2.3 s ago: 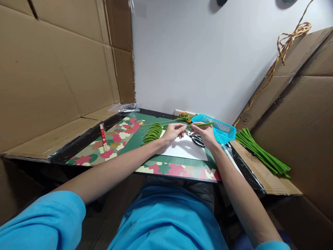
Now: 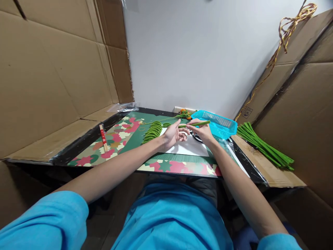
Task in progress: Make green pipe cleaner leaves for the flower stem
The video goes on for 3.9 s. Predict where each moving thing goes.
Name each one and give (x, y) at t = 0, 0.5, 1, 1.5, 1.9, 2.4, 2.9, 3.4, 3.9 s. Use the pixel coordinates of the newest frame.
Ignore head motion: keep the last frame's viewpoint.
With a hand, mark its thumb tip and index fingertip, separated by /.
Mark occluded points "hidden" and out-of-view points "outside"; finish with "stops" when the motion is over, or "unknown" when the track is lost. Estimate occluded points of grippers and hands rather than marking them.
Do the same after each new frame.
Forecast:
green pipe cleaner: (194, 124) (193, 124) (190, 124) (188, 123) (187, 123) (188, 123) (186, 124) stops
left hand: (182, 117)/(188, 127) (187, 120)/(189, 125) (190, 124)/(189, 126) (189, 122)/(186, 125) (186, 122)/(184, 125) (188, 123)/(185, 126) (190, 124)/(185, 126) (189, 126)/(185, 127) (189, 122)/(184, 126)
right hand: (186, 125)/(188, 125) (188, 121)/(192, 128) (187, 122)/(190, 130) (189, 122)/(191, 124) (189, 125)/(191, 123) (189, 122)/(192, 126) (187, 127)/(187, 132) (189, 131)/(186, 132) (188, 126)/(186, 126)

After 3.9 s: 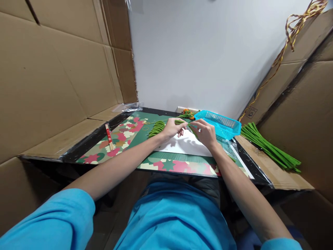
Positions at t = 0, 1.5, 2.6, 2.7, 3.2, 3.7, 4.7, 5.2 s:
green pipe cleaner: (188, 124) (190, 123) (189, 127) (190, 128) (189, 124) (189, 124) (189, 144) (184, 151)
left hand: (192, 122)/(187, 125) (191, 121)/(188, 124) (189, 128)/(188, 132) (189, 129)/(189, 132) (191, 123)/(188, 124) (191, 123)/(189, 126) (186, 149)/(187, 152) (184, 150)/(184, 156)
right hand: (191, 125)/(189, 126) (191, 121)/(191, 126) (188, 127)/(194, 132) (189, 128)/(195, 132) (191, 125)/(187, 124) (192, 124)/(189, 125) (189, 143)/(193, 151) (192, 157)/(181, 153)

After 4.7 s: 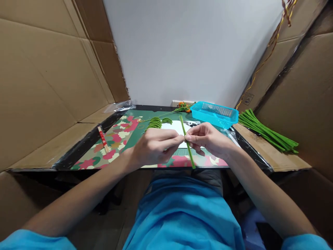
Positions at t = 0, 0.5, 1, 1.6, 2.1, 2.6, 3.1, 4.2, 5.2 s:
green pipe cleaner: (186, 140) (181, 148) (186, 145) (191, 135) (197, 113) (205, 125) (195, 130) (177, 132) (179, 136)
left hand: (182, 145)/(184, 148) (181, 146)/(181, 152) (183, 151)/(186, 155) (181, 138)/(180, 142) (183, 113)/(181, 116) (189, 122)/(189, 128) (187, 120)/(189, 124) (170, 124)/(168, 128) (182, 135)/(181, 140)
right hand: (184, 139)/(190, 146) (190, 153)/(178, 151) (181, 145)/(189, 153) (189, 133)/(190, 140) (196, 110)/(198, 118) (207, 121)/(208, 128) (194, 126)/(194, 129) (174, 135)/(177, 137) (179, 137)/(181, 139)

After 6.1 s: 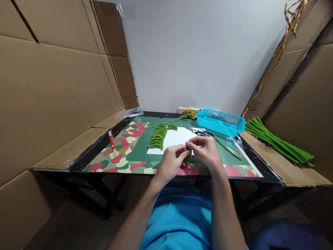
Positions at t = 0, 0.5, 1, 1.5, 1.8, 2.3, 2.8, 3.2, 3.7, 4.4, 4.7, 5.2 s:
green pipe cleaner: (188, 154) (190, 151) (190, 149) (192, 147) (192, 147) (191, 143) (187, 143) (189, 147) (185, 144) stops
left hand: (192, 150)/(194, 155) (200, 160)/(189, 163) (195, 152)/(192, 161) (196, 150)/(192, 159) (194, 152)/(192, 159) (193, 149)/(191, 157) (191, 146)/(191, 157) (195, 151)/(192, 162) (192, 147)/(190, 158) (186, 143)/(185, 147) (185, 143)/(184, 151) (187, 144)/(185, 153)
right hand: (185, 142)/(187, 147) (186, 140)/(190, 145) (190, 137)/(192, 142) (192, 134)/(195, 140) (193, 135)/(195, 140) (193, 134)/(193, 137) (188, 139)/(190, 138) (189, 139)/(190, 140) (189, 139)/(190, 134) (186, 140)/(188, 139) (186, 143)/(185, 143) (187, 143)/(184, 141)

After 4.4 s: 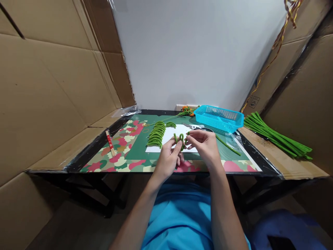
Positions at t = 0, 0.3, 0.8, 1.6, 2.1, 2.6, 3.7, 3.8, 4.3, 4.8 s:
left hand: (184, 140)/(184, 144) (183, 140)/(182, 149) (185, 141)/(183, 150) (184, 140)/(179, 146) (184, 141)/(181, 148) (184, 142)/(181, 149) (186, 141)/(181, 145) (188, 144)/(181, 149) (187, 142)/(183, 146) (187, 148)/(186, 151)
right hand: (184, 138)/(186, 136) (184, 141)/(183, 140) (185, 140)/(182, 138) (181, 140)/(183, 136) (185, 141)/(179, 135) (185, 142)/(180, 143) (185, 144)/(181, 145) (185, 142)/(182, 146) (187, 141)/(185, 144) (184, 143)/(183, 148)

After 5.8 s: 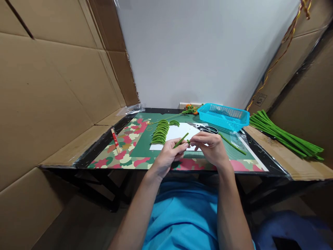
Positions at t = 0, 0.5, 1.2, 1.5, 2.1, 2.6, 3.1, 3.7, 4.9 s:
green pipe cleaner: (181, 142) (181, 143) (183, 144) (182, 143) (180, 144) (178, 143) (180, 144) (174, 141) (170, 142)
left hand: (192, 144)/(189, 148) (192, 145)/(189, 149) (194, 143)/(191, 146) (191, 140)/(188, 144) (188, 141)/(187, 145) (188, 140)/(187, 143) (189, 143)/(190, 142) (182, 138)/(181, 142) (182, 143)/(180, 145)
right hand: (191, 141)/(188, 146) (193, 142)/(188, 148) (192, 139)/(187, 140) (191, 142)/(187, 144) (187, 137)/(191, 150) (185, 133)/(189, 149) (188, 137)/(190, 149) (187, 138)/(182, 132) (183, 143)/(180, 147)

